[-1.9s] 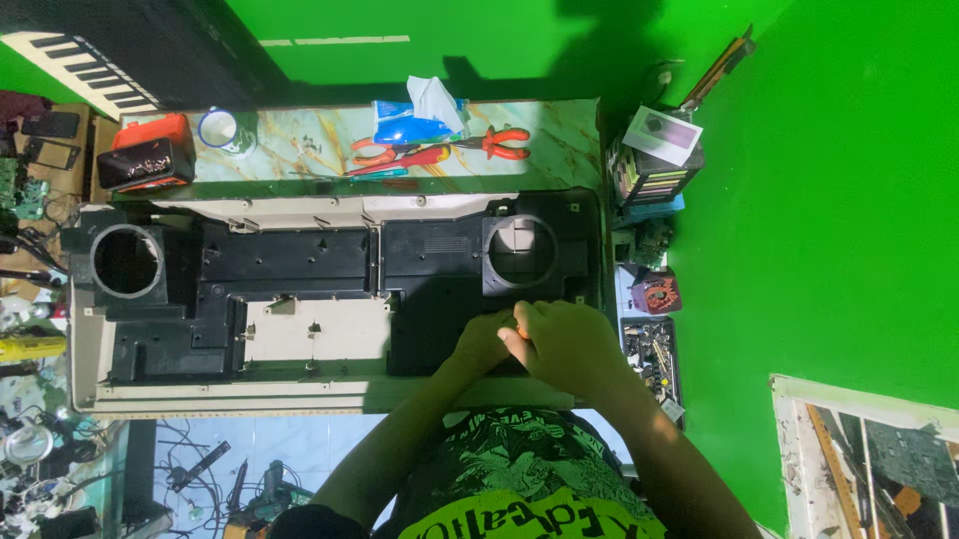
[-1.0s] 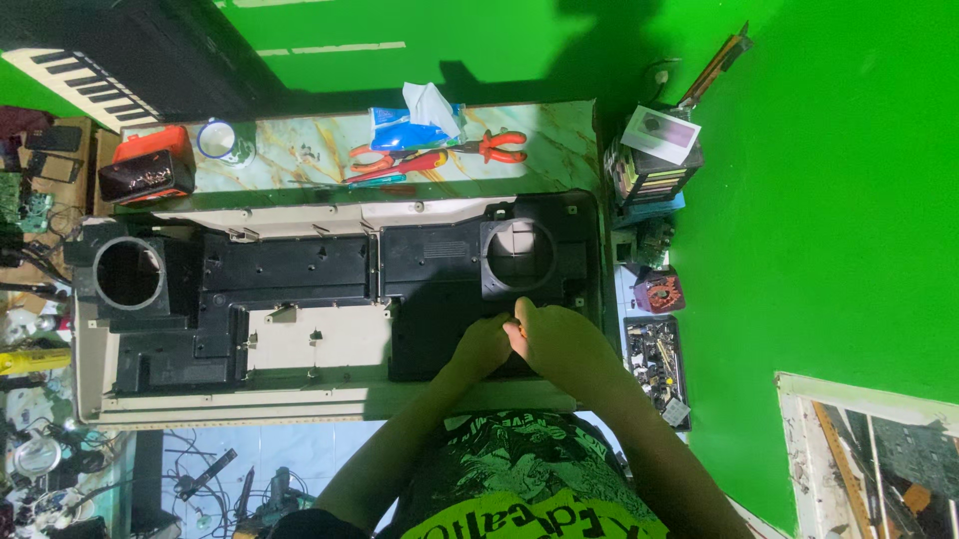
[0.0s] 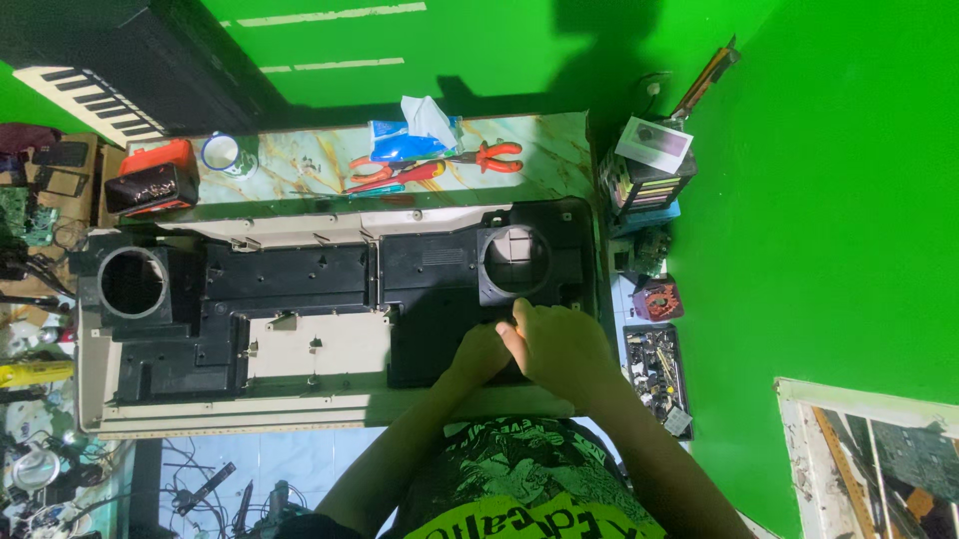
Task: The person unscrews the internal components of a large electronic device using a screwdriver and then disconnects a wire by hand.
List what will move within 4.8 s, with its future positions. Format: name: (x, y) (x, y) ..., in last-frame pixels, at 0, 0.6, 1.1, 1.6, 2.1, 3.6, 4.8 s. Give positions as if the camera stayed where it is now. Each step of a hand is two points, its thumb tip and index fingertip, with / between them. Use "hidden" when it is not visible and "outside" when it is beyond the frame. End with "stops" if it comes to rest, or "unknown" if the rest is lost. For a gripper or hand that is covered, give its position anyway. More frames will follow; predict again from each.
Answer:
right hand: (501, 330)/(525, 330) (493, 337)/(513, 321) (507, 335)/(521, 325) (494, 334)/(525, 331) (502, 332)/(519, 320) (498, 348)/(501, 335) (502, 339)/(512, 329)

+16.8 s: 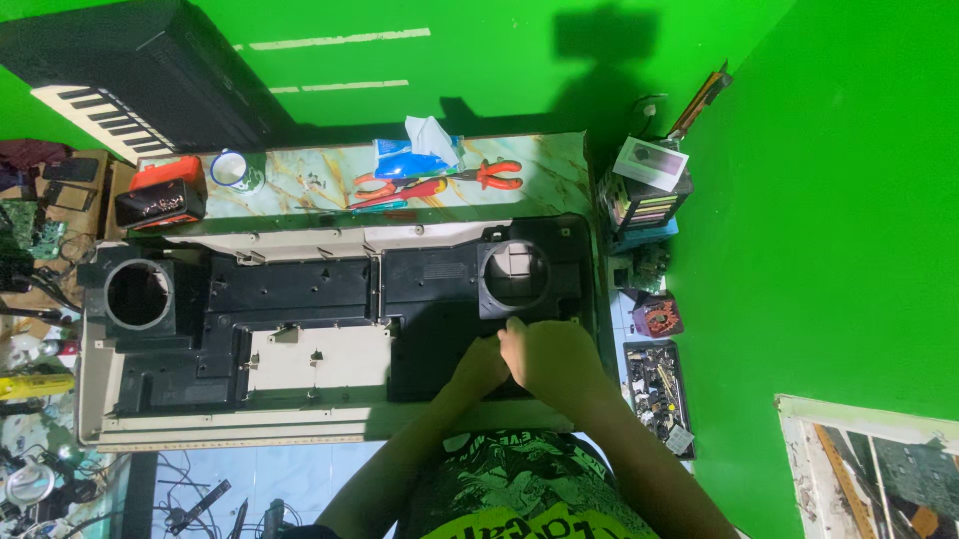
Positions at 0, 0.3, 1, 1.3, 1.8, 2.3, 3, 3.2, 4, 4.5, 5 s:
orange-handled screwdriver: hidden hidden hidden (508, 331) (512, 329) (509, 333) (471, 329) (461, 329) (444, 332) (451, 343) (446, 343)
right hand: (500, 341)/(515, 339) (508, 346)/(514, 335) (500, 336)/(513, 323) (498, 346)/(508, 326) (503, 341)/(512, 325) (498, 342)/(509, 327) (467, 343)/(477, 328) (459, 345)/(468, 327) (449, 343)/(440, 321) (444, 348)/(434, 336) (429, 346)/(425, 333)

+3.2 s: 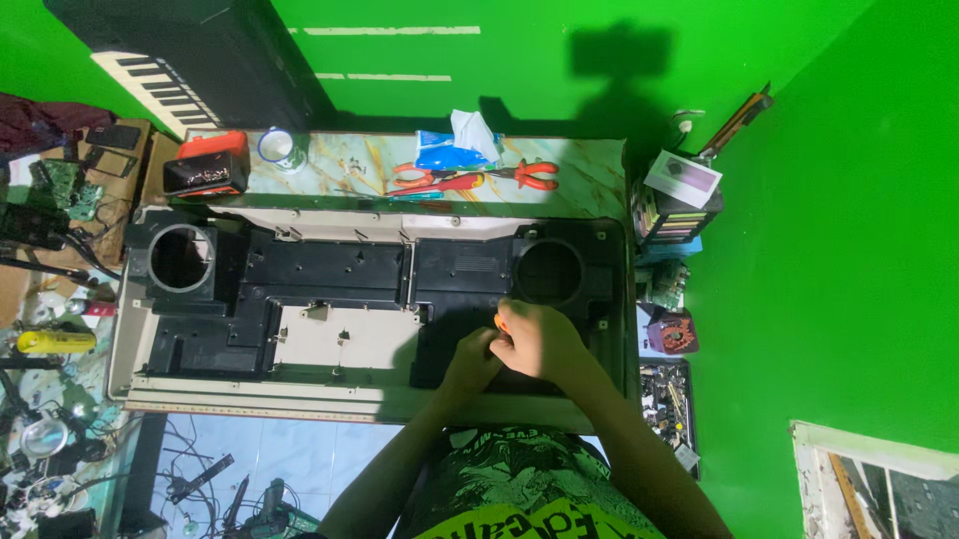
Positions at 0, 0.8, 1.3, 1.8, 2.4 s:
orange-handled screwdriver: (501, 322) (477, 325) (482, 337) (479, 336) hidden
left hand: (504, 351)/(502, 338) (455, 331)/(452, 326) (455, 336)/(451, 331) (457, 333)/(452, 327) (447, 321)/(448, 317)
right hand: (498, 338)/(508, 320) (481, 337)/(474, 314) (474, 341)/(466, 329) (462, 337)/(460, 324) (452, 327)/(452, 320)

